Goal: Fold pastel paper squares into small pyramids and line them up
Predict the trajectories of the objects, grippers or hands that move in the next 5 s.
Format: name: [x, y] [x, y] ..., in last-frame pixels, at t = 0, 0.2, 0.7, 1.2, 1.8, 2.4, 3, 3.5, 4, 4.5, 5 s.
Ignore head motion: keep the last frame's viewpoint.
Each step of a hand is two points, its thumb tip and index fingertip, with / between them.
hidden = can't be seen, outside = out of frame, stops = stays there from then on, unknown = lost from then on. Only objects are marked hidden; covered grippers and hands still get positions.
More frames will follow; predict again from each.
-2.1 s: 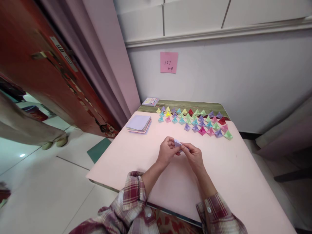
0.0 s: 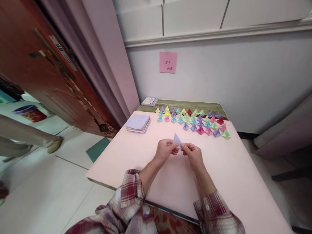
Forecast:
lavender origami paper: [177, 141] [177, 140] [177, 142] [177, 141] [179, 142] [178, 144] [179, 148] [178, 148] [177, 149] [175, 148] [178, 144]
left hand: [180, 143]/[177, 147] [180, 143]/[177, 146] [180, 143]/[176, 146] [180, 143]/[176, 145] [179, 146]/[177, 148] [177, 147]/[178, 146] [177, 147]/[176, 150] [175, 146]/[177, 151] [174, 149]/[174, 151] [175, 148]/[172, 148] [181, 149]/[178, 148]

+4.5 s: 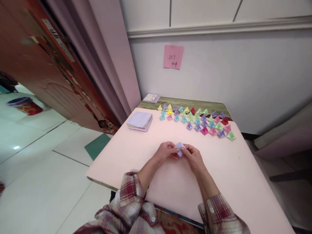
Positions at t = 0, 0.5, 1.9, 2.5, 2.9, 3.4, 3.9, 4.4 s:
left hand: [181, 149]/[176, 148] [186, 150]/[183, 149] [181, 147]/[181, 145] [181, 146]/[180, 148] [182, 147]/[178, 141] [182, 147]/[179, 146] [184, 150]/[181, 146] [184, 150]/[184, 149]
right hand: [183, 148]/[182, 148] [186, 147]/[185, 149] [187, 148]/[184, 145] [185, 147]/[184, 148] [186, 146]/[188, 143] [185, 147]/[186, 146] [187, 147]/[185, 150] [185, 149]/[184, 150]

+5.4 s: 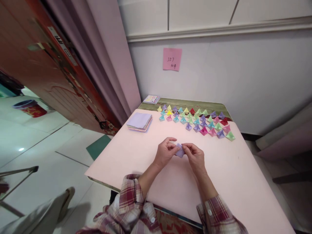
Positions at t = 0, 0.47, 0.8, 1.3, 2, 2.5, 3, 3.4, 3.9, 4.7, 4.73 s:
left hand: [181, 148]/[178, 143] [178, 145]/[176, 148] [175, 144]/[175, 145] [178, 146]/[176, 146] [178, 148]/[174, 145] [180, 153]/[176, 153] [177, 146]/[176, 150] [180, 151]/[176, 154] [180, 153]/[177, 158] [177, 148]/[175, 149] [177, 148]/[175, 149]
right hand: [184, 147]/[183, 146] [181, 148]/[180, 147] [180, 150]/[179, 150] [180, 149]/[180, 147] [179, 150]/[179, 152] [179, 150]/[178, 151] [180, 150]/[182, 154] [180, 149]/[180, 151] [182, 148]/[181, 149] [182, 147]/[181, 146] [182, 147]/[181, 146]

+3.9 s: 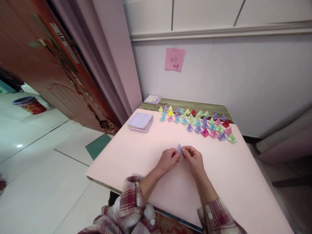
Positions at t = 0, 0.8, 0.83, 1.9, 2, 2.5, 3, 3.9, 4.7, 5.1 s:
left hand: [181, 155]/[178, 160] [178, 150]/[177, 151] [178, 150]/[177, 151] [180, 147]/[180, 151] [181, 147]/[180, 151] [181, 150]/[179, 151] [181, 151]/[179, 144] [177, 147]/[175, 150] [179, 152]/[178, 149] [179, 151]/[178, 152]

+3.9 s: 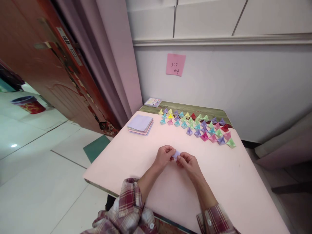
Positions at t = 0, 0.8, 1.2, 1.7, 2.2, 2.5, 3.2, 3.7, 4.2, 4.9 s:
right hand: [178, 157]/[179, 159] [183, 154]/[181, 153] [182, 155]/[181, 154] [182, 153]/[182, 155] [182, 153]/[184, 152] [182, 153]/[185, 152] [179, 156]/[180, 154] [178, 159]/[177, 158] stops

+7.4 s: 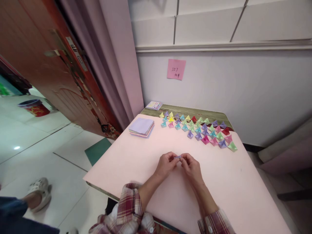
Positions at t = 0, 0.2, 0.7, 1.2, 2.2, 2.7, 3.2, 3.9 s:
lavender origami paper: [178, 158] [178, 158] [170, 157] [171, 157] [172, 159] [171, 160] [172, 162] [172, 163]
left hand: [180, 159]/[178, 160] [180, 159]/[177, 162] [175, 164]/[172, 153] [167, 156]/[168, 155] [167, 158]/[169, 158] [165, 159]/[171, 158] [166, 161]/[172, 161] [171, 160]/[170, 163]
right hand: [181, 158]/[180, 161] [181, 158]/[180, 161] [181, 159]/[181, 153] [179, 156]/[177, 154] [178, 157]/[177, 158] [179, 159]/[177, 158] [180, 162]/[174, 159] [177, 163]/[177, 165]

